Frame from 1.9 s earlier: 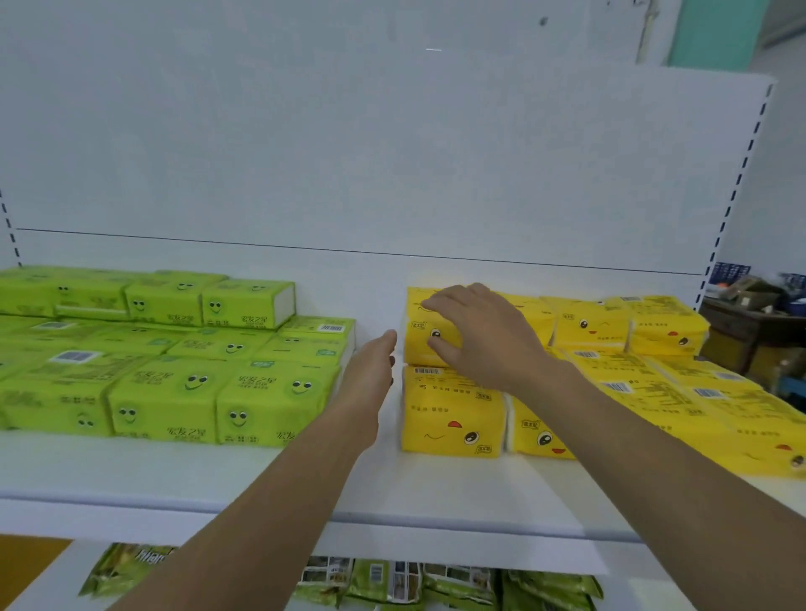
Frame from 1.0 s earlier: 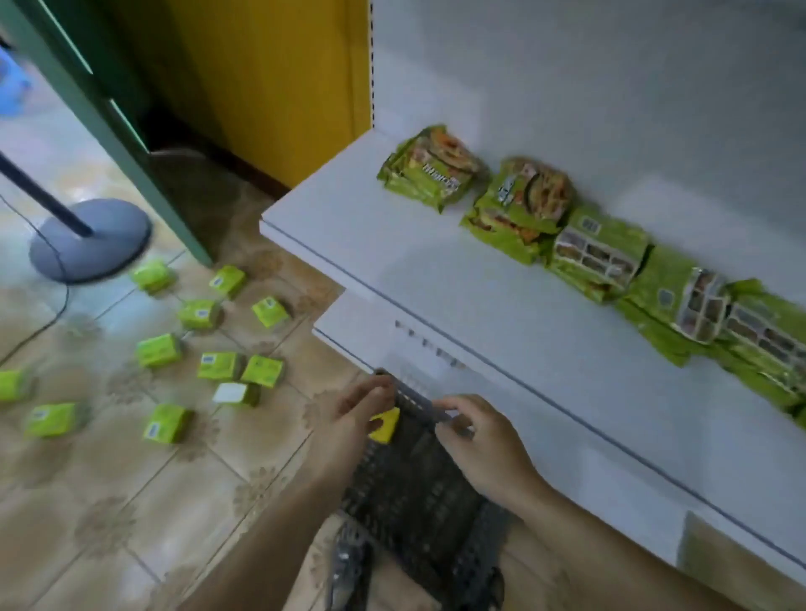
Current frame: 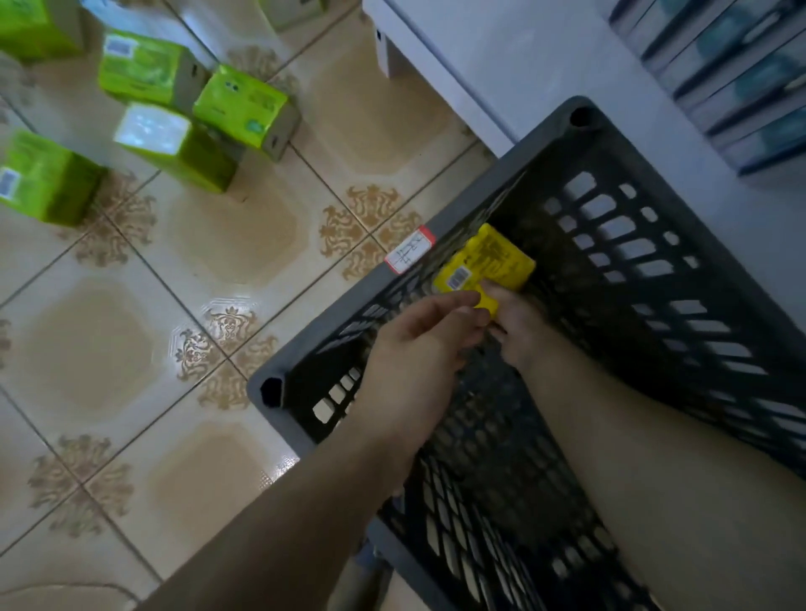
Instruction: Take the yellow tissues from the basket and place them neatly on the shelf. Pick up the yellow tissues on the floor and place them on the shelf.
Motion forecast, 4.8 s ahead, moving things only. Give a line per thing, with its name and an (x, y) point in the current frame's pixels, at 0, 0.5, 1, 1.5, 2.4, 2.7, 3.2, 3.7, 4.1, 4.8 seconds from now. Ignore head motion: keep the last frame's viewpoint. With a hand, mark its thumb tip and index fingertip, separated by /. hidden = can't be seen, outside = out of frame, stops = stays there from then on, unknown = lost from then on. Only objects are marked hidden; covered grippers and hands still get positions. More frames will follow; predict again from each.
yellow tissue pack: (485, 267) (642, 396) hidden hidden hidden hidden hidden hidden hidden hidden
left hand: (478, 312)/(494, 299) (653, 484)/(684, 457) unknown
right hand: (473, 269)/(480, 289) (643, 425)/(646, 410) unknown

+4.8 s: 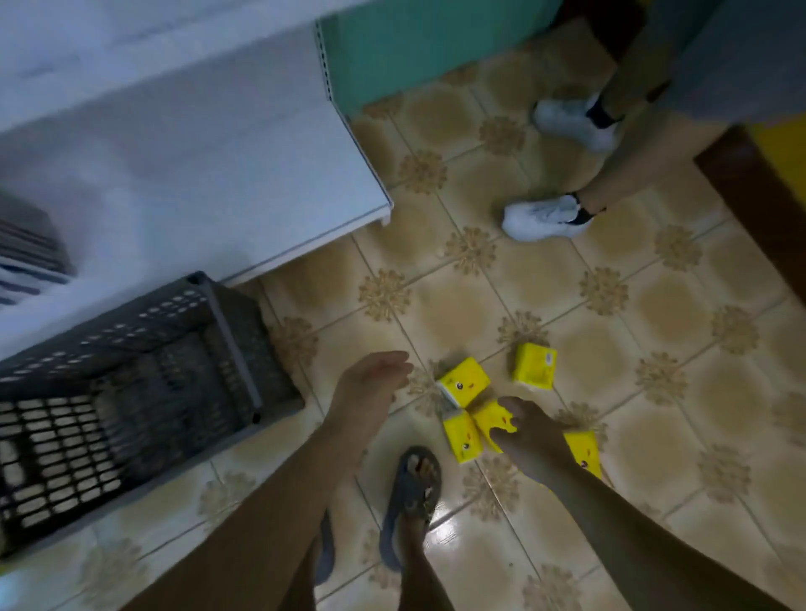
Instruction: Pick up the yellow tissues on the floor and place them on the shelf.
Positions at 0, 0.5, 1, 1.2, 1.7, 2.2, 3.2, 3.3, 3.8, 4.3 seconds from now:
yellow tissue pack: (463, 380) (463, 380) (456, 375) (483, 352) hidden hidden hidden hidden hidden hidden
left hand: (409, 368)/(411, 359) (423, 386)/(426, 381) (425, 386)/(427, 385) (443, 361)/(442, 362) outside unknown
right hand: (491, 432)/(493, 404) (449, 400)/(476, 362) (455, 390)/(478, 362) (468, 377)/(493, 351) (757, 22)/outside unknown

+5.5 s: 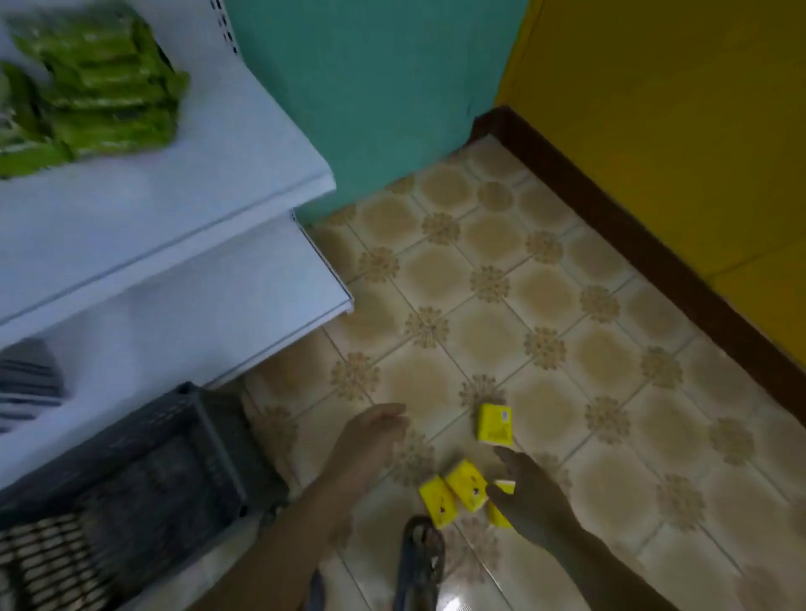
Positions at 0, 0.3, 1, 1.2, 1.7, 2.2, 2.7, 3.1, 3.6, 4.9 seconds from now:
yellow tissue pack: (437, 500) (437, 500) (430, 493) (439, 495) (525, 402) hidden hidden hidden hidden hidden
left hand: (410, 422)/(413, 412) (432, 473)/(432, 469) (412, 490)/(414, 487) (413, 485)/(416, 484) (452, 385)/(463, 378) unknown
right hand: (485, 482)/(492, 442) (461, 519)/(476, 490) (430, 509)/(445, 483) (437, 506)/(452, 486) (510, 410)/(523, 364) unknown

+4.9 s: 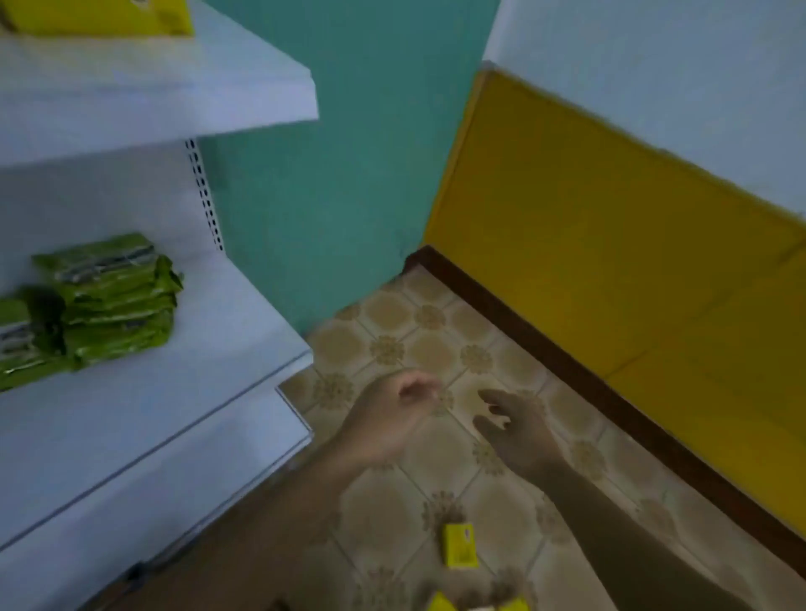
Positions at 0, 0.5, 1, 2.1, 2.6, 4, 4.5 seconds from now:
yellow tissue pack: (440, 603) (440, 603) (440, 603) (531, 559) (514, 489) hidden hidden
left hand: (442, 389)/(451, 379) (483, 586)/(477, 580) outside (483, 563)/(492, 554) outside unknown
right hand: (475, 411)/(477, 387) outside outside/(453, 600) (527, 584)/(548, 513) (525, 591)/(575, 352) unknown

